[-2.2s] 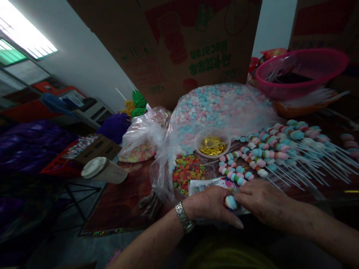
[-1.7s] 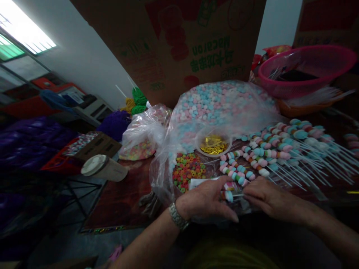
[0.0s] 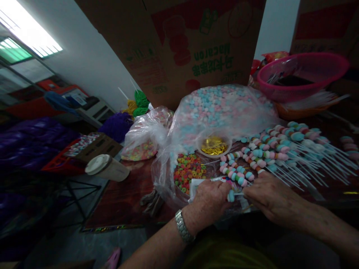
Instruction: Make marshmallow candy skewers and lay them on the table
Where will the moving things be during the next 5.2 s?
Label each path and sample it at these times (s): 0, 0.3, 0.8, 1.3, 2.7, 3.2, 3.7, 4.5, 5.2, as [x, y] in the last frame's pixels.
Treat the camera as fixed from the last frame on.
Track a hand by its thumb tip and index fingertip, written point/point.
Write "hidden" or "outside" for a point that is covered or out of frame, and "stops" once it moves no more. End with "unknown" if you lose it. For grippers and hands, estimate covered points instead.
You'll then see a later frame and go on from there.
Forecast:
pastel marshmallow skewer: [230, 196] [225, 197] [225, 194] [225, 187] [223, 193] [227, 196] [215, 206] [202, 227] [193, 176]
clear printed candy wrapper: [224, 195] [221, 197] [220, 194] [222, 190] [223, 193] [227, 196] [217, 200] [201, 227] [193, 185]
left hand: [233, 205]/[228, 192] [222, 210]/[218, 196] [226, 216]/[221, 192] [237, 205]/[234, 191] [229, 214]/[225, 190] [237, 207]/[236, 201] [221, 198]/[225, 207] [219, 199]/[221, 206] [193, 178]/[197, 183]
right hand: [251, 196]/[253, 206] [256, 195]/[259, 205] [259, 196]/[262, 206] [249, 187]/[243, 181] [243, 175]/[254, 188] [232, 184]/[242, 197] [231, 176]/[240, 189] [224, 202]/[209, 200] [209, 149]/[213, 150]

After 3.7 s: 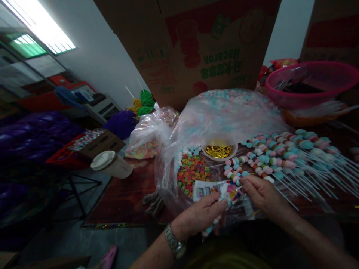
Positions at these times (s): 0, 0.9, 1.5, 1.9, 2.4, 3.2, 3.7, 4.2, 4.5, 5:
pastel marshmallow skewer: [220, 210] [205, 230] [198, 178] [199, 190] [206, 213] [195, 200] [200, 188] [204, 204] [206, 219] [206, 211]
clear printed candy wrapper: [223, 204] [205, 230] [198, 187] [199, 191] [206, 213] [195, 202] [200, 191] [204, 207] [205, 222] [205, 214]
gold twist tie: hidden hidden hidden hidden [209, 168] [205, 168] [202, 169] [209, 179] [213, 192] [212, 186]
left hand: [227, 202]/[230, 212] [224, 203]/[225, 210] [199, 180]/[202, 185] [203, 177]/[206, 181] [215, 188]/[218, 196] [196, 173]/[201, 177] [200, 174]/[205, 176] [208, 184]/[210, 193] [211, 196]/[214, 182] [210, 188]/[207, 190]
right hand: [239, 180]/[247, 195] [229, 206]/[214, 203] [214, 151]/[218, 152] [223, 158]/[219, 163] [216, 189]/[206, 170] [212, 169]/[213, 174] [203, 175]/[204, 182] [208, 187]/[209, 187] [209, 200]/[209, 206] [212, 191]/[216, 198]

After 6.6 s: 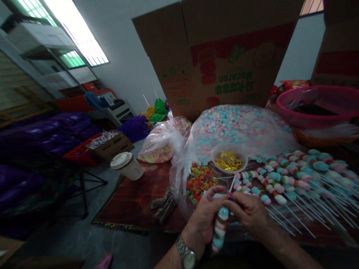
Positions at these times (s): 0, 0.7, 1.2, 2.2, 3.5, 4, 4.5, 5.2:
pastel marshmallow skewer: [221, 226] [239, 177] [222, 181] hidden hidden hidden hidden hidden
clear printed candy wrapper: [220, 228] [239, 177] [222, 180] hidden hidden hidden hidden hidden
clear printed candy wrapper: [232, 203] [232, 203] [232, 203] [232, 203] [232, 203] [232, 203] [230, 203] [256, 220]
left hand: [228, 199]/[222, 188] [222, 184]/[211, 172] [214, 193]/[215, 186] [234, 204]/[232, 189] [224, 184]/[225, 190] [234, 204]/[233, 192] [228, 195]/[227, 197] [256, 232]/[250, 193]
right hand: [225, 201]/[231, 212] [238, 187]/[238, 194] [215, 197]/[221, 211] unknown

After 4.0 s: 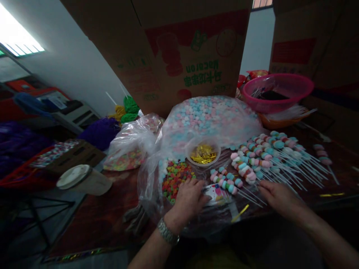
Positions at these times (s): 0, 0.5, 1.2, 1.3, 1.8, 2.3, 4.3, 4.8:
pastel marshmallow skewer: hidden hidden hidden hidden hidden hidden [234, 212] [226, 213]
clear printed candy wrapper: [214, 195] [209, 197] [228, 208] [234, 214] [229, 221] [224, 219] [234, 212] [226, 213]
left hand: [209, 199]/[209, 188] [204, 191]/[204, 193] [227, 224]/[220, 186] [232, 226]/[232, 212] [221, 223]/[230, 229] [223, 225]/[222, 224] [238, 226]/[226, 215] [245, 223]/[239, 218]
right hand: [256, 189]/[258, 199] [222, 197]/[216, 190] [249, 203]/[239, 204] [248, 221]/[241, 226] [238, 222]/[234, 225] [228, 217]/[236, 231] unknown

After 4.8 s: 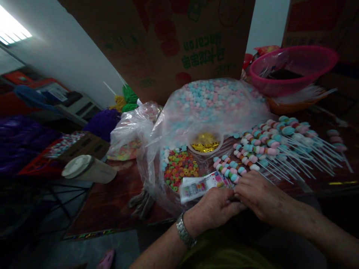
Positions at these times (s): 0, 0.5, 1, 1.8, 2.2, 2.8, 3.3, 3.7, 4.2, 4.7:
pastel marshmallow skewer: [227, 199] [218, 200] [218, 193] [195, 206] [190, 197] [183, 185] [186, 191] [194, 201] [202, 185] [200, 196]
clear printed candy wrapper: [227, 199] [218, 200] [220, 192] [201, 194] [194, 192] [183, 188] [186, 193] [193, 202] [202, 185] [200, 196]
gold twist tie: hidden hidden hidden hidden hidden hidden hidden [201, 179] [198, 179] [203, 188]
left hand: [246, 210]/[240, 204] [212, 225]/[211, 212] [223, 208]/[215, 201] [206, 192]/[207, 201] [206, 215]/[205, 216] [184, 177]/[186, 183] [189, 176]/[193, 179] [197, 184]/[198, 188] [202, 185]/[204, 193] [200, 185]/[202, 199]
right hand: [239, 194]/[240, 202] [245, 186]/[252, 195] [238, 184]/[224, 180] [208, 179]/[209, 184] [213, 214]/[216, 221] [203, 147]/[205, 145] [199, 178]/[189, 169] [198, 185]/[199, 174] [203, 184]/[196, 170] [205, 187]/[212, 161]

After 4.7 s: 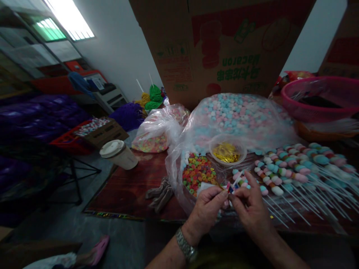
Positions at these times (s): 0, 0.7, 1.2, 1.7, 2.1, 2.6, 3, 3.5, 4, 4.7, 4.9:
pastel marshmallow skewer: [225, 202] [220, 223] [222, 223] [225, 195] [227, 188] [245, 186] hidden hidden hidden hidden hidden
clear printed candy wrapper: [225, 202] [219, 225] [222, 225] [226, 193] [227, 188] [245, 184] hidden hidden hidden hidden hidden
clear printed candy wrapper: [220, 190] [220, 190] [220, 190] [220, 190] [220, 190] [220, 190] [220, 190] [220, 190] [220, 190] [238, 185] [246, 186]
left hand: [229, 191]/[227, 205] [233, 205]/[235, 192] [231, 200]/[224, 180] [200, 175]/[216, 174] [226, 201]/[234, 201] [250, 213]/[249, 214] [229, 195]/[225, 182] [226, 186]/[225, 187] [228, 185]/[228, 187] [230, 192]/[236, 185] [228, 193]/[230, 178]
right hand: [231, 194]/[239, 171] [230, 208]/[222, 195] [228, 201]/[234, 207] [233, 205]/[233, 213] [224, 196]/[226, 208] [251, 201]/[245, 196] unknown

